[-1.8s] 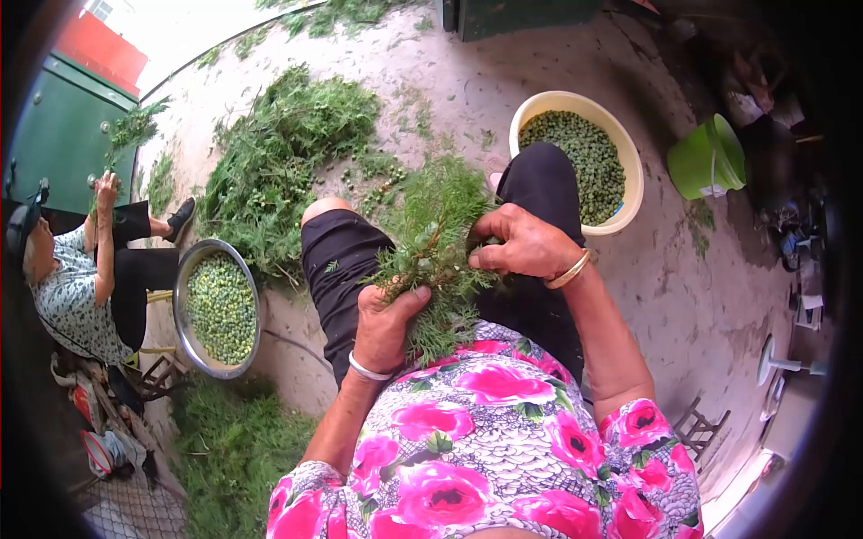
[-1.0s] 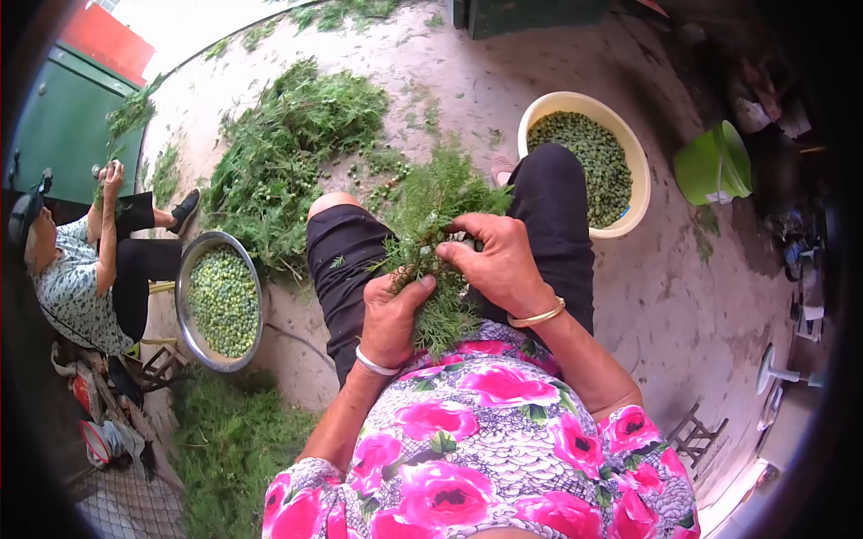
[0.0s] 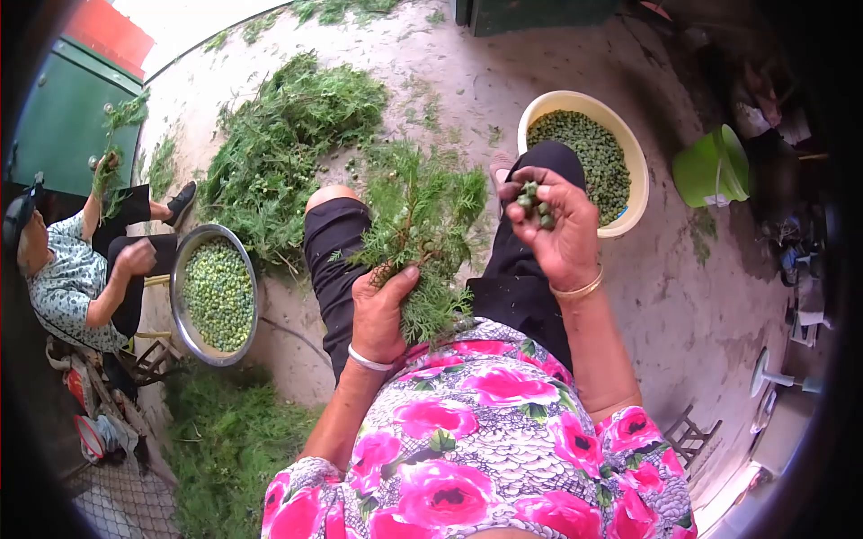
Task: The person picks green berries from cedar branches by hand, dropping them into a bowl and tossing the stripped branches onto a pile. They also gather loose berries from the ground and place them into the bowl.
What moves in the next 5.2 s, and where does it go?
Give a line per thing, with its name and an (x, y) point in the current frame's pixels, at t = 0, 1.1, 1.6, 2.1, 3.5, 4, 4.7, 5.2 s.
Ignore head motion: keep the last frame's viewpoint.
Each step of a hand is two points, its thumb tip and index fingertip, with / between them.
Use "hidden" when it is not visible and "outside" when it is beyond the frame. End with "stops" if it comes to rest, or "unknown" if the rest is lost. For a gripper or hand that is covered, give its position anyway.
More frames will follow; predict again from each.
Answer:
left hand: (415, 273)/(422, 256) (421, 272)/(426, 253) (424, 272)/(429, 252) (404, 272)/(406, 252) (420, 273)/(424, 250) (414, 274)/(420, 253) (383, 265)/(404, 253) (391, 268)/(410, 255)
right hand: (538, 184)/(524, 180) (437, 264)/(452, 250) (435, 250)/(450, 244) (493, 213)/(490, 209) (437, 241)/(438, 232) (441, 250)/(444, 239) (449, 252)/(446, 248) (428, 261)/(441, 267)

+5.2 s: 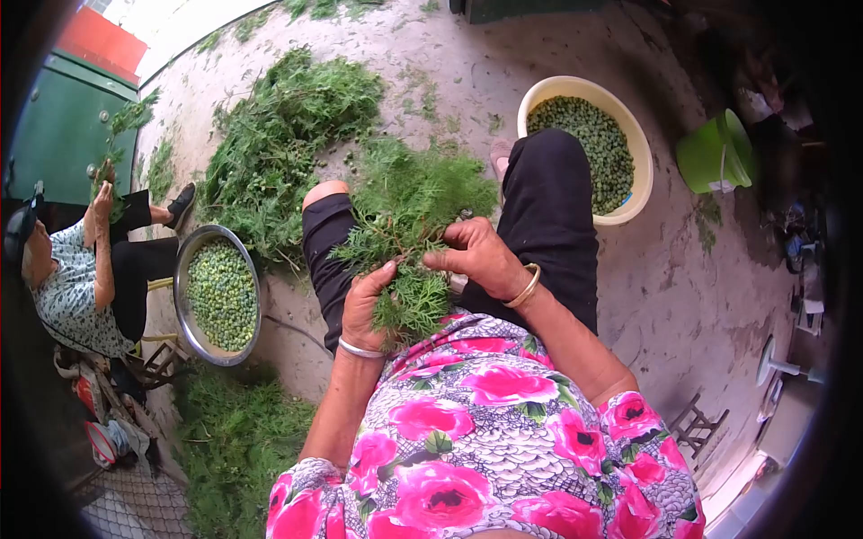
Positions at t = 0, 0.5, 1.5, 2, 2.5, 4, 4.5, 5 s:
leafy cedar branch: (411, 232) (420, 231) (373, 215) (400, 210) (409, 230) (419, 241) (417, 257) (417, 251)
left hand: (389, 265)/(408, 251) (398, 272)/(405, 249) (342, 257)/(358, 242) (385, 263)/(387, 246) (385, 285)/(388, 256) (411, 294)/(411, 269) (401, 300)/(408, 269) (401, 298)/(404, 269)
right hand: (425, 258)/(439, 263) (450, 265)/(460, 271) (639, 119)/(638, 104) (485, 202)/(484, 177) (442, 251)/(451, 243) (427, 265)/(445, 246) (451, 251)/(446, 253) (449, 245)/(458, 245)

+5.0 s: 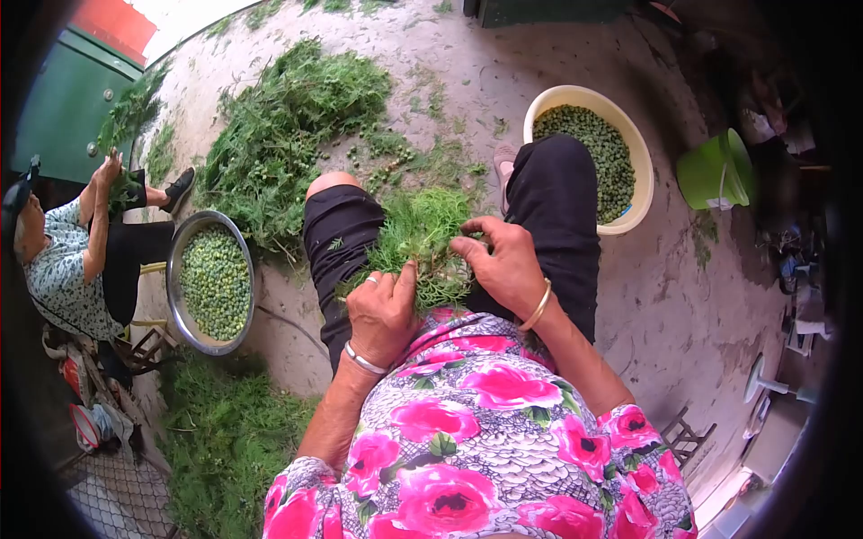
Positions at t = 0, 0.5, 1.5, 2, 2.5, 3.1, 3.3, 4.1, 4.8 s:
leafy cedar branch: (425, 245) (423, 241) (430, 237) (466, 224) (456, 215) (461, 228) (461, 231) (472, 241) (467, 242)
left hand: (405, 293)/(410, 263) (407, 297)/(413, 265) (420, 273)/(415, 267) (440, 279)/(442, 268) (414, 278)/(429, 242) (437, 282)/(454, 243) (445, 290)/(458, 257) (454, 298)/(472, 266) (446, 294)/(467, 261)
right hand: (457, 241)/(466, 243) (467, 237)/(465, 236) (443, 264)/(440, 264) (445, 273)/(446, 267) (599, 187)/(603, 185) (518, 242)/(524, 214) (488, 264)/(492, 230) (485, 283)/(506, 261) (497, 255)/(502, 256)

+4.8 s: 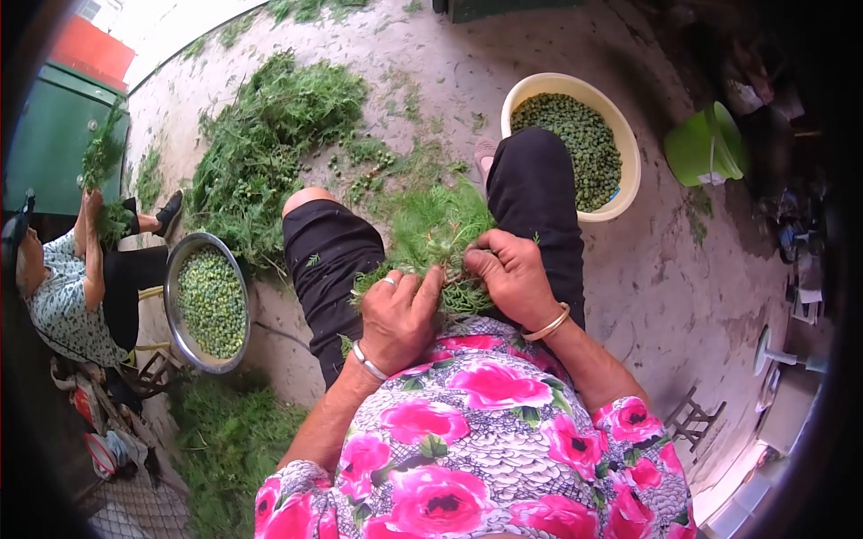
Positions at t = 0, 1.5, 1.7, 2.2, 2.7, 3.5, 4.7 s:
leafy cedar branch: (434, 248) (433, 255) (441, 254) (441, 227) (463, 221) (402, 181) hidden
left hand: (419, 301)/(435, 268) (428, 299)/(440, 272) (423, 301)/(435, 272) (394, 272)/(402, 251) (406, 277)/(412, 264) (346, 230)/(362, 219) outside
right hand: (465, 259)/(471, 259) (454, 261)/(465, 263) (513, 213)/(507, 214) (617, 138)/(631, 126) (453, 242)/(455, 230) (588, 171)/(588, 163) (409, 67)/(413, 74)

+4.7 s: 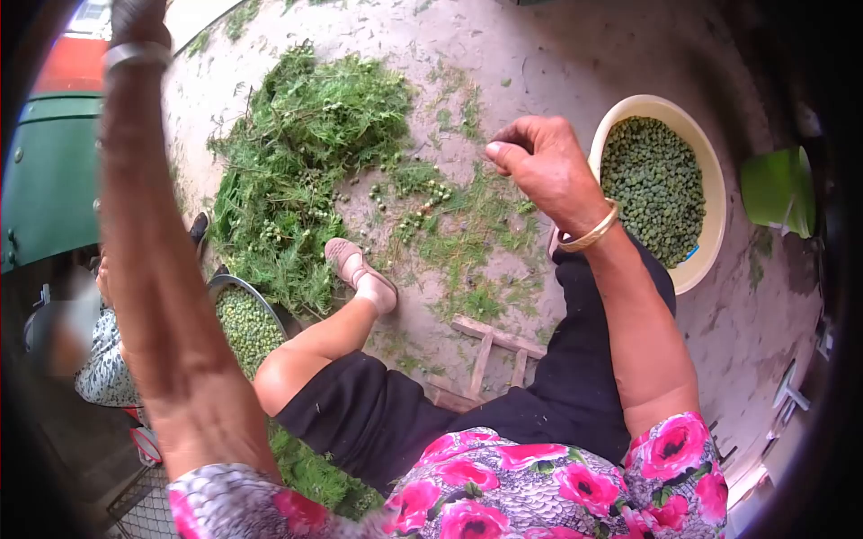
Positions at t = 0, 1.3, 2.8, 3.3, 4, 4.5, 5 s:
small cedar sprig: (413, 177) (427, 184) (452, 253) hidden hidden hidden hidden
handful of green berries: hidden hidden hidden hidden hidden (373, 191) (405, 198)
left hand: (209, 17)/outside (424, 195)/(420, 195) (460, 275)/(453, 270) (341, 20)/(335, 16) (383, 202)/(377, 201) (377, 192)/(371, 186) (395, 197)/(400, 192)
right hand: (491, 152)/(495, 155) (487, 160)/(512, 157) (513, 142)/(520, 149) (478, 160)/(492, 150) (476, 203)/(478, 172) (460, 205)/(470, 174) (481, 215)/(478, 181)

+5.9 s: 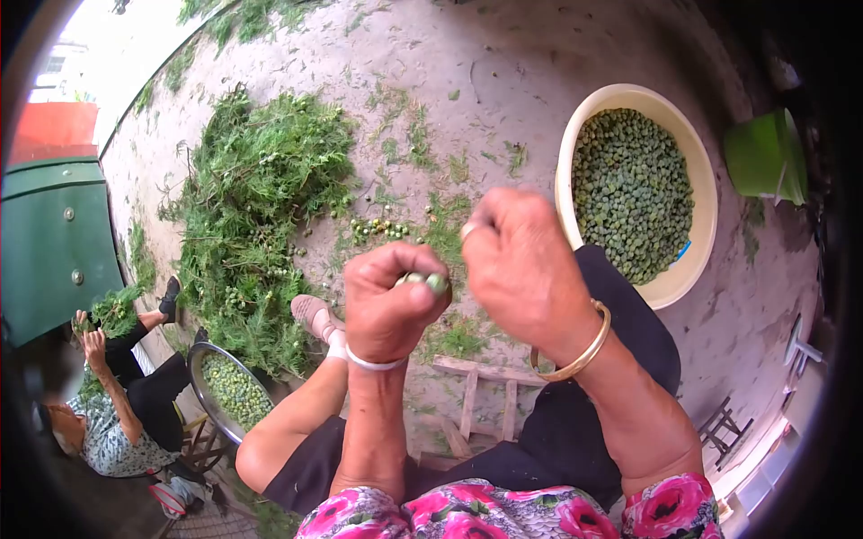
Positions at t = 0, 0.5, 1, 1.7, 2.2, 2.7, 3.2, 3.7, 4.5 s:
handful of green berries: hidden hidden hidden hidden (392, 323) (370, 308) (346, 292) (355, 292) (368, 293)
left hand: (423, 284)/(428, 271) (565, 192)/(554, 163) (351, 290)/(345, 286) (341, 289)/(342, 287) (389, 313)/(387, 309) (372, 274)/(365, 269) (332, 285)/(339, 280) (373, 262)/(367, 263) (364, 284)/(365, 276)
right hand: (458, 250)/(468, 252) (482, 404)/(474, 397) (452, 378)/(440, 343) (439, 366)/(424, 333) (445, 371)/(430, 340) (435, 369)/(421, 338) stops

